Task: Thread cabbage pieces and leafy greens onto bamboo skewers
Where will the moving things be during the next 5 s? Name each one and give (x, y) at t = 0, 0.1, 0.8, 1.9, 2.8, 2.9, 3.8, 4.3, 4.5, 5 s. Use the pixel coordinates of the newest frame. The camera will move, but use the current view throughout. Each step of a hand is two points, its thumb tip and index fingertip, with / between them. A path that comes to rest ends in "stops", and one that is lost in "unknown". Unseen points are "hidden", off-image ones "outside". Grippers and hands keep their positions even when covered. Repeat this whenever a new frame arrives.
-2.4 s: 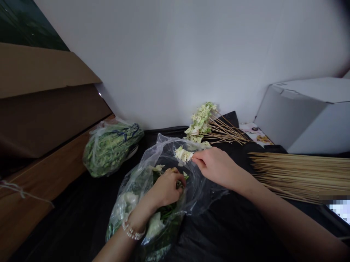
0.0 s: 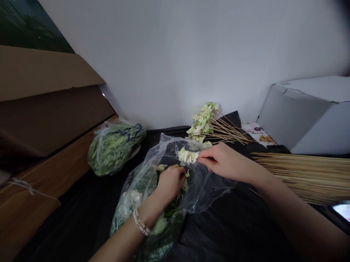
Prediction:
bamboo skewer with cabbage: (191, 156) (192, 156) (192, 164) (191, 161) (186, 162) (185, 162) (182, 157) (217, 112) (225, 104) (220, 108)
small green cabbage piece: hidden (182, 170) (172, 156) (175, 157) (175, 158) (175, 158) (172, 154) hidden hidden hidden
left hand: (183, 176)/(185, 177) (183, 174)/(184, 174) (174, 156)/(169, 157) (176, 157)/(171, 158) (178, 159)/(173, 159) (179, 159)/(173, 159) (174, 156)/(169, 155) (180, 158)/(176, 157) (181, 159)/(178, 158) (183, 161)/(179, 160)
right hand: (203, 160)/(211, 169) (202, 160)/(211, 170) (205, 165)/(214, 174) (201, 163)/(212, 171) (197, 166)/(204, 175) (196, 166)/(203, 176) (205, 163)/(206, 168) (231, 122)/(225, 123) (232, 117)/(227, 118) (219, 119)/(223, 115)

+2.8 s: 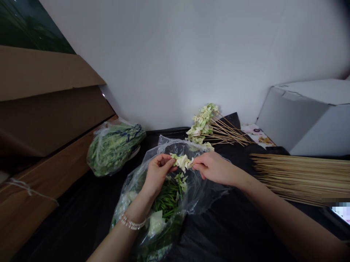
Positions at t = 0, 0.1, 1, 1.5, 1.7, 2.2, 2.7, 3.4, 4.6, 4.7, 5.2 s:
bamboo skewer with cabbage: (186, 163) (185, 163) (182, 158) (217, 114) (225, 105) (219, 109) (225, 108) (225, 116) stops
open clear plastic bag of leafy greens: (164, 202) (164, 202) (164, 202) (164, 202) (164, 202) (164, 202) (164, 202) (154, 201) (152, 200) (152, 200) (149, 199)
left hand: (178, 160)/(173, 160) (178, 160)/(173, 160) (174, 156)/(169, 156) (180, 159)/(176, 158) (181, 160)/(177, 159) (182, 162)/(179, 161) (176, 153)/(179, 156) (146, 175)/(156, 165) (161, 190)/(161, 191) (163, 192)/(162, 191) (163, 194)/(159, 196)
right hand: (197, 167)/(203, 176) (196, 167)/(202, 177) (205, 164)/(205, 169) (230, 124)/(225, 124) (231, 118)/(227, 119) (219, 120)/(222, 116) (224, 123)/(223, 120) (178, 186)/(174, 183) (157, 183)/(157, 178) (158, 183)/(158, 177) (171, 176)/(167, 177)

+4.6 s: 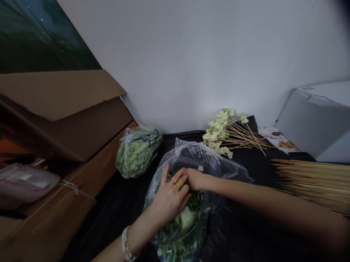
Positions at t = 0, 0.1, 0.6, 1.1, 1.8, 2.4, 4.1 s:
open clear plastic bag of leafy greens: (184, 202) (184, 202) (184, 202) (184, 203) (184, 203) (185, 204) (184, 180)
pale cabbage pieces: (186, 218) (186, 218) (186, 218) (186, 218) (186, 218) (186, 218) (189, 202)
left hand: (189, 194)/(189, 194) (190, 195)/(189, 194) (190, 197)/(186, 198) (186, 199)/(186, 198) (186, 200)/(186, 204) (176, 218)/(179, 212) (148, 181)/(151, 177)
right hand: (180, 185)/(179, 180) (180, 186)/(179, 179) (194, 179)/(190, 180) (213, 178)/(207, 178) (202, 175)/(196, 176) (188, 192)/(185, 185) (169, 196)/(158, 158)

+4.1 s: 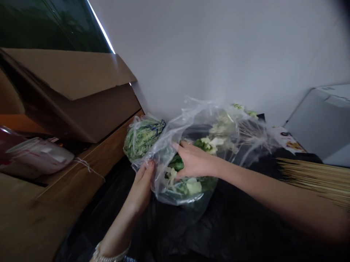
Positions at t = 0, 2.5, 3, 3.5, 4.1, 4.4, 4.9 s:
open clear plastic bag of leafy greens: (190, 166) (211, 170) (210, 172) (209, 172) (209, 173) (211, 174) (212, 172)
pale cabbage pieces: (193, 186) (218, 188) (214, 190) (219, 191) (211, 196) (212, 202) (228, 149)
left hand: (157, 163)/(160, 161) (173, 166)/(165, 151) (199, 195)/(205, 192) (205, 208)/(215, 198) (209, 225)/(219, 212) (213, 226)/(222, 215) (211, 216)/(217, 202)
right hand: (175, 179)/(167, 145) (200, 158)/(196, 145) (203, 158)/(202, 139) (211, 159)/(216, 153) (207, 201)/(211, 189) (218, 205)/(213, 199) (232, 152)/(228, 151)

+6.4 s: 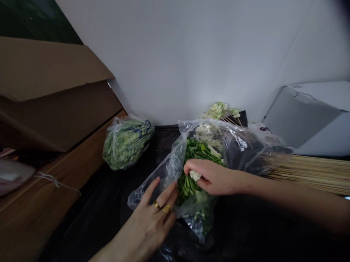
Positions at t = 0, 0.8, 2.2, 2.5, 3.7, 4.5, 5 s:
open clear plastic bag of leafy greens: (194, 178) (195, 174) (176, 186) (172, 185) (167, 191) stops
pale cabbage pieces: (215, 152) (215, 152) (206, 180) (205, 177) (204, 171) stops
left hand: (176, 215)/(173, 214) (211, 186)/(209, 187) (189, 198)/(190, 192) (189, 205)/(197, 189) (177, 211)/(180, 203) (178, 208)/(181, 202) (180, 208)/(181, 202)
right hand: (201, 181)/(187, 180) (211, 211)/(209, 204) (211, 183)/(200, 178) (209, 179)/(200, 174) (208, 190)/(208, 192) (190, 178)/(184, 175) (208, 200)/(207, 201)

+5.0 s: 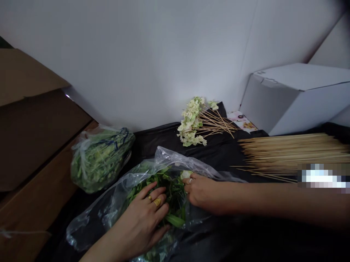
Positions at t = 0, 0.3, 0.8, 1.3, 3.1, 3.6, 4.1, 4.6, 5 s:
open clear plastic bag of leafy greens: (155, 204) (154, 204) (146, 215) (148, 215) (148, 196) stops
pale cabbage pieces: (186, 176) (187, 177) (183, 175) (183, 175) (183, 175) (183, 175) (183, 175) (176, 167) (177, 169)
bare bamboo skewer: hidden hidden hidden hidden (252, 168) (251, 168) (253, 165) (215, 160) (225, 169)
left hand: (168, 223)/(168, 215) (167, 221)/(168, 217) (164, 207)/(167, 203) unknown
right hand: (198, 202)/(198, 204) (191, 205)/(188, 205) (189, 214)/(188, 213) (191, 212)/(192, 211) (258, 168)/(258, 172) (260, 171)/(261, 177) (259, 164)/(258, 170) (210, 163)/(208, 164) (200, 168)/(199, 170)

